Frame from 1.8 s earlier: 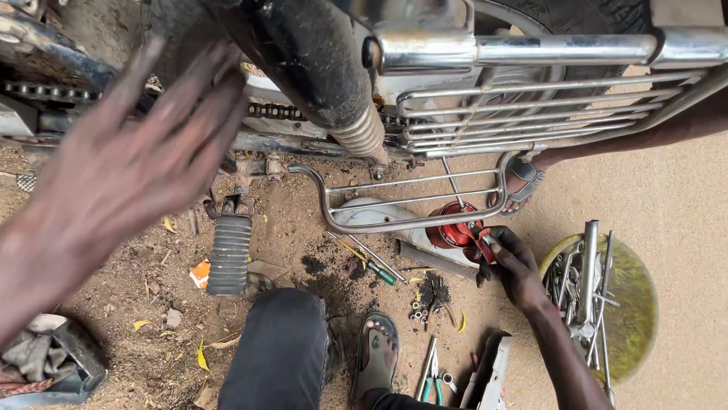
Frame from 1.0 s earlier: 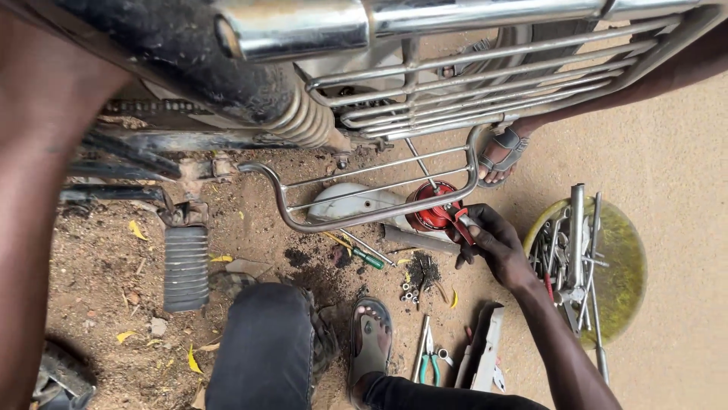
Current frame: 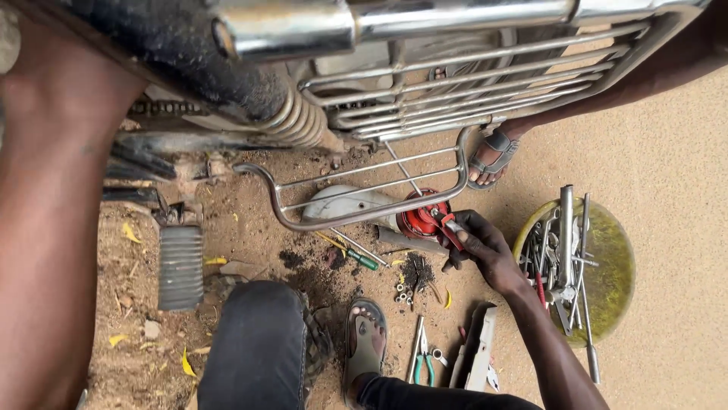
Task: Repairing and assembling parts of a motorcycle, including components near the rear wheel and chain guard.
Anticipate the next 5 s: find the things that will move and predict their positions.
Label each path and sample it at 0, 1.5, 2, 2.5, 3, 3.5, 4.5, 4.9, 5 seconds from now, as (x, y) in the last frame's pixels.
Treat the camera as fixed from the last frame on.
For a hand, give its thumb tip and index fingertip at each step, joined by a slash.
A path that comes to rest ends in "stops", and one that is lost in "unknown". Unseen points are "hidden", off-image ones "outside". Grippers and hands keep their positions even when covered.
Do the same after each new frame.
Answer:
red oil can with long spout: (423, 216) (422, 211) (423, 211) (427, 208) (432, 211) stops
motorcycle rear wheel: (364, 71) (359, 68) (348, 59) (359, 57) (371, 54) (377, 52) (386, 48) stops
left hand: (71, 33)/(66, 23) (142, 28)/(125, 21) (72, 9)/(55, 1) unknown
right hand: (460, 232)/(447, 227) (458, 226)/(447, 219) (457, 219)/(446, 215) (461, 219)/(449, 211) (465, 219)/(453, 212) stops

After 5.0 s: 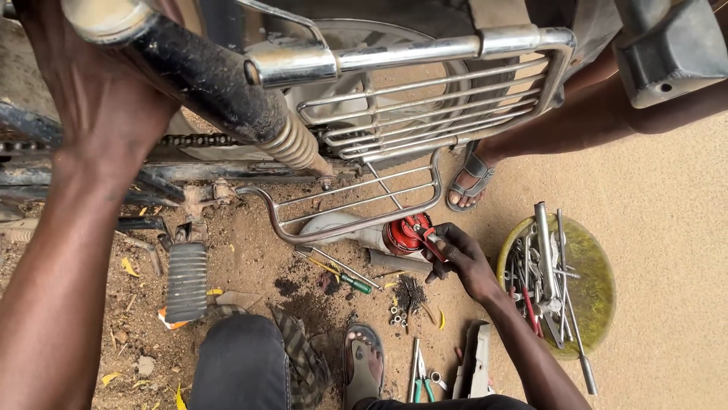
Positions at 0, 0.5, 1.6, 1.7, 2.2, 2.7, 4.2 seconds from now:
motorcycle rear wheel: (344, 93) (338, 98) (338, 92) (336, 91) (331, 90) (334, 97) (320, 98)
left hand: (152, 46)/(149, 33) (197, 46)/(181, 34) (189, 47)/(177, 45) (169, 37)/(162, 35) (153, 26)/(146, 29) (169, 52)/(134, 3) (127, 70)/(70, 1)

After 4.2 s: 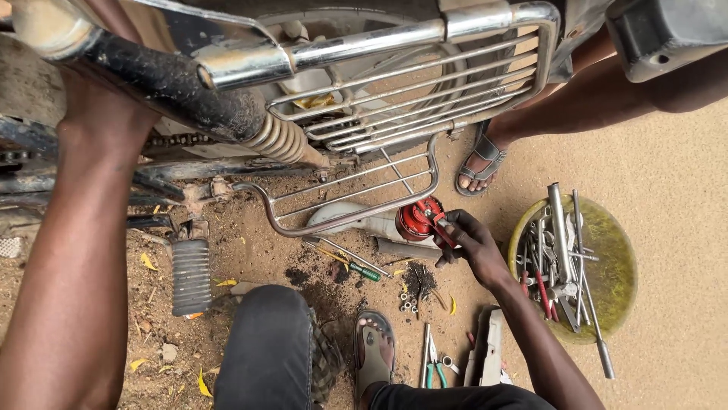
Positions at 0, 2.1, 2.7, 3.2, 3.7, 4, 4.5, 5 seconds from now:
motorcycle rear wheel: (330, 87) (329, 84) (341, 85) (336, 81) (336, 84) (336, 82) (337, 77) (339, 75)
left hand: (148, 68)/(95, 3) (94, 72)/(96, 70) (162, 39)/(159, 36) (148, 42)/(136, 20) (166, 48)/(147, 17) (153, 33)/(132, 10) (139, 41)/outside (125, 37)/outside

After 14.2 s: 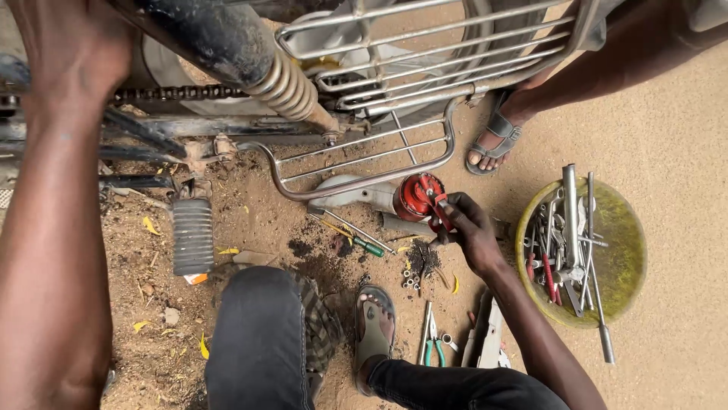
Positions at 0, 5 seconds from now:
left hand: (79, 9)/(90, 17) (93, 18)/outside

